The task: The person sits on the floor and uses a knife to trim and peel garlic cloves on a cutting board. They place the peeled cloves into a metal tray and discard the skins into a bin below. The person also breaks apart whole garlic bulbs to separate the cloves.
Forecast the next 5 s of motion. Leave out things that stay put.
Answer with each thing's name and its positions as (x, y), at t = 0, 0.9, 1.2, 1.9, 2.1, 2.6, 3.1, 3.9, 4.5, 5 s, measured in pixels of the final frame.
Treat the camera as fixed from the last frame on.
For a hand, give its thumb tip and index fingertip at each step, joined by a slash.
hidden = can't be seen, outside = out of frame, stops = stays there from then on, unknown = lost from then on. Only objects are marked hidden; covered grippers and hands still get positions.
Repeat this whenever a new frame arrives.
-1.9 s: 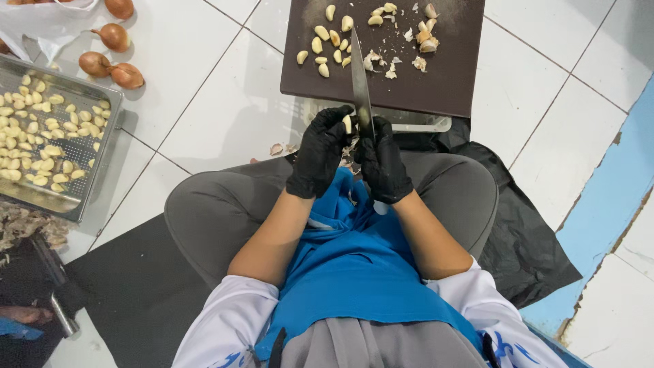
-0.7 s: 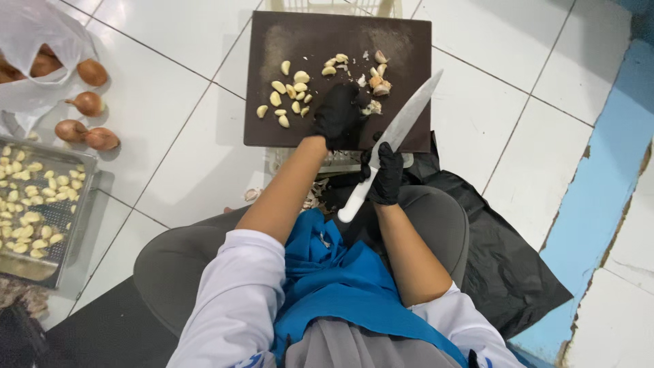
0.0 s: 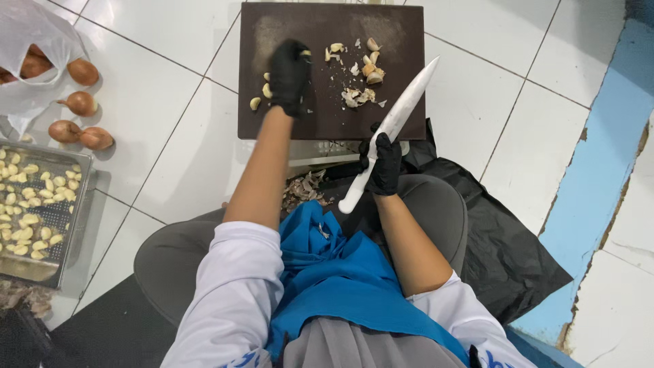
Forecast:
white-handled kitchen knife: (389, 130) (381, 134) (382, 135) (378, 134) (376, 133) (380, 137) (387, 138) (383, 137) (383, 137) (395, 134)
large handful of peeled garlic cloves: (267, 90) (276, 84) (275, 77) (283, 76) (273, 66) (157, 109) hidden hidden hidden hidden
small handful of peeled garlic cloves: hidden hidden hidden hidden hidden (292, 83) (292, 83) (305, 82) (283, 89) (31, 156)
left hand: (306, 55)/(305, 48) (300, 102)/(295, 92) (310, 100)/(295, 76) (300, 75)/(299, 64) (290, 57)/(290, 50) (144, 98)/(149, 87) (1, 125)/outside (306, 89)/(304, 67) (284, 77)/(290, 76) (16, 135)/(12, 122)
right hand: (381, 139)/(377, 133) (374, 140)/(368, 129) (375, 141)/(370, 131) (368, 141)/(365, 133) (368, 141)/(368, 135) (374, 139)/(371, 141) (380, 142)/(375, 133) (375, 143)/(375, 138) (375, 143)/(375, 142) (389, 137)/(386, 134)

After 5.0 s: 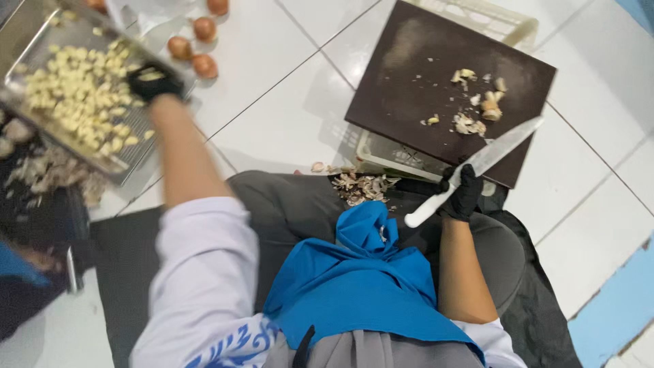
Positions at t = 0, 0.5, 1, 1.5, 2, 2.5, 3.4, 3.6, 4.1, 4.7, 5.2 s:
white-handled kitchen knife: (474, 167) (493, 174) (489, 170) (422, 173) (416, 180) (427, 176) (422, 180) (428, 179) (430, 180) (428, 184) (442, 177)
plump garlic clove: hidden hidden (484, 113) (416, 178) (408, 195) (403, 193) (407, 195) (409, 197) (410, 191) (404, 190) (402, 178)
left hand: (144, 52)/(144, 40) (349, 53)/(358, 38) (481, 107)/(480, 104) (413, 185)/(415, 168) (402, 199)/(408, 183) (396, 193)/(398, 181) (400, 198)/(403, 187) (402, 201)/(406, 190) (404, 195)/(407, 180) (406, 200)/(406, 183) (388, 171)/(402, 166)
right hand: (467, 168)/(464, 163) (485, 174)/(480, 166) (480, 173)/(477, 165) (417, 199)/(426, 174) (404, 203)/(417, 182) (414, 192)/(407, 196) (412, 205)/(399, 213) (415, 203)/(401, 209) (421, 192)/(409, 196) (423, 190)/(411, 193) (431, 190)/(420, 186)

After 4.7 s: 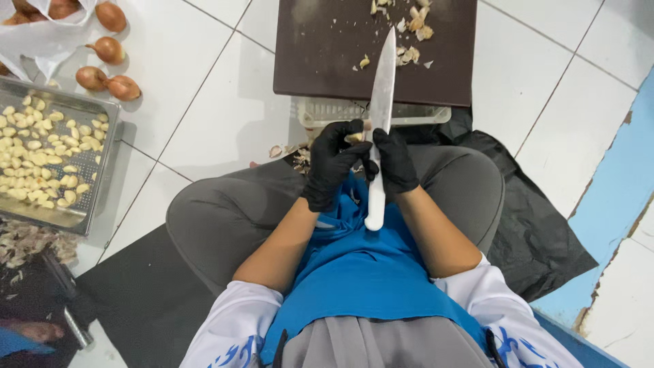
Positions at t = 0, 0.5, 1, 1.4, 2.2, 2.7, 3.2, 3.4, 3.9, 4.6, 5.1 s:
white-handled kitchen knife: (380, 123) (392, 111) (375, 116) (364, 116) (361, 115) (364, 111) (361, 126) (379, 105) (423, 96) (367, 114) (373, 113)
plump garlic clove: (355, 136) (348, 124) (345, 121) (353, 130) (353, 124) (351, 122) (323, 73) (327, 29) (327, 46) stops
garlic clove: hidden hidden hidden hidden hidden hidden hidden hidden (414, 28) (356, 112) (362, 133)
left hand: (363, 146)/(357, 128) (335, 121)/(349, 112) (333, 120)/(340, 105) (350, 134)/(351, 119) (351, 131)/(350, 113) (350, 128)/(350, 110) (325, 78)/(320, 69) (327, 36)/(324, 26) outside/(417, 11) (354, 118)/(355, 102) (360, 139)/(360, 124)
right hand: (377, 130)/(367, 138) (384, 128)/(374, 128) (374, 135)/(364, 135) (365, 139)/(359, 147) (361, 143)/(363, 121) (362, 136)/(364, 118) (359, 138)/(360, 136) (373, 124)/(372, 114) (408, 111)/(404, 108) (368, 139)/(370, 108) (364, 137)/(359, 135)

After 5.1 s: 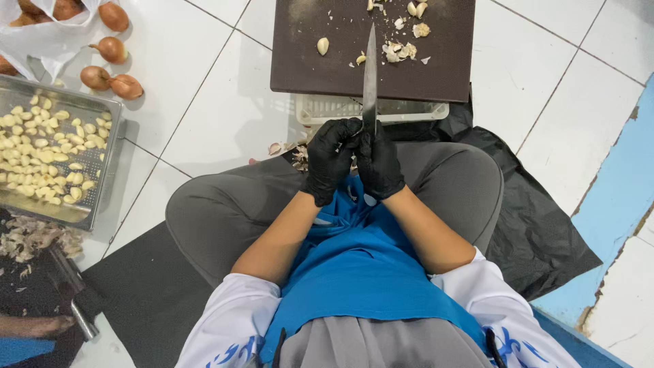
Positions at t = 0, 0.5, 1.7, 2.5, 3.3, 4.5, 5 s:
garlic clove: (359, 131) (359, 131) (352, 121) (351, 121) (357, 128) (351, 117) (352, 121)
left hand: (357, 137)/(356, 122) (353, 138)/(361, 121) (349, 129)/(348, 109) (348, 129)/(350, 110) (350, 130)/(356, 119) (350, 128)/(351, 104) (354, 129)/(355, 113)
right hand: (361, 134)/(356, 133) (369, 130)/(362, 132) (361, 138)/(358, 121) (366, 138)/(366, 114) (363, 130)/(362, 131) (368, 129)/(365, 131) (363, 135)/(362, 113)

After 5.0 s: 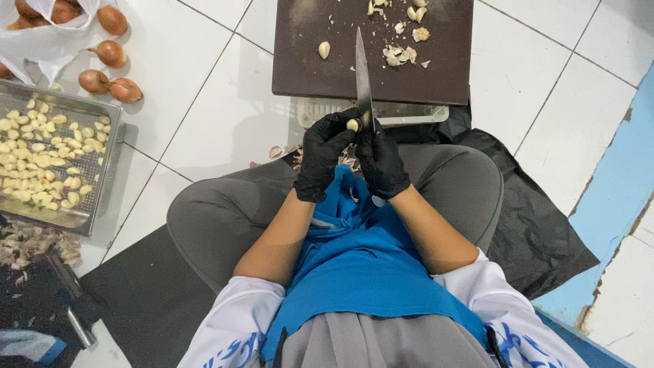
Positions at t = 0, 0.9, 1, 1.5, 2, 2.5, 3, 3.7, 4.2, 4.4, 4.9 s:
white-handled kitchen knife: (366, 110) (376, 108) (391, 105) (423, 96) (405, 99) (355, 119) (377, 110) (364, 112) (359, 114) (358, 114) (362, 109)
garlic clove: (353, 125) (342, 101) (337, 63) (333, 58) (329, 52) stops
small garlic clove: hidden outside outside (404, 13) (385, 32) (347, 123) (358, 134) (347, 125) stops
left hand: (354, 133)/(355, 117) (340, 106)/(342, 88) (337, 68)/(335, 54) outside (382, 36)/(385, 26) (346, 128)/(343, 112) (356, 140)/(358, 123) (348, 134)/(344, 111) (348, 131)/(342, 113) (349, 131)/(344, 115) (351, 130)/(352, 113)
right hand: (363, 139)/(361, 117) (371, 126)/(364, 127) (383, 117)/(374, 115) (412, 102)/(405, 105) (388, 123)/(392, 111) (358, 148)/(358, 115) (366, 133)/(359, 130) (364, 139)/(359, 128) (361, 145)/(356, 122) (361, 143)/(359, 119) (361, 137)/(366, 113)

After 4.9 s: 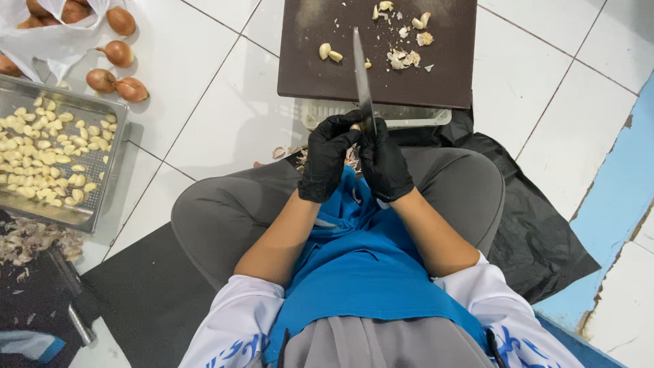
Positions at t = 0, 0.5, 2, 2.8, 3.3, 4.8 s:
white-handled kitchen knife: (367, 112) (365, 115) (387, 111) (358, 122) (369, 115) (361, 119)
left hand: (355, 133)/(357, 117) (355, 133)/(354, 119) (365, 144)/(368, 124) (353, 132)/(352, 120) (350, 129)/(353, 114) (353, 132)/(345, 108)
right hand: (365, 141)/(371, 117) (365, 147)/(368, 119) (377, 127)/(377, 125) (361, 146)/(362, 120) stops

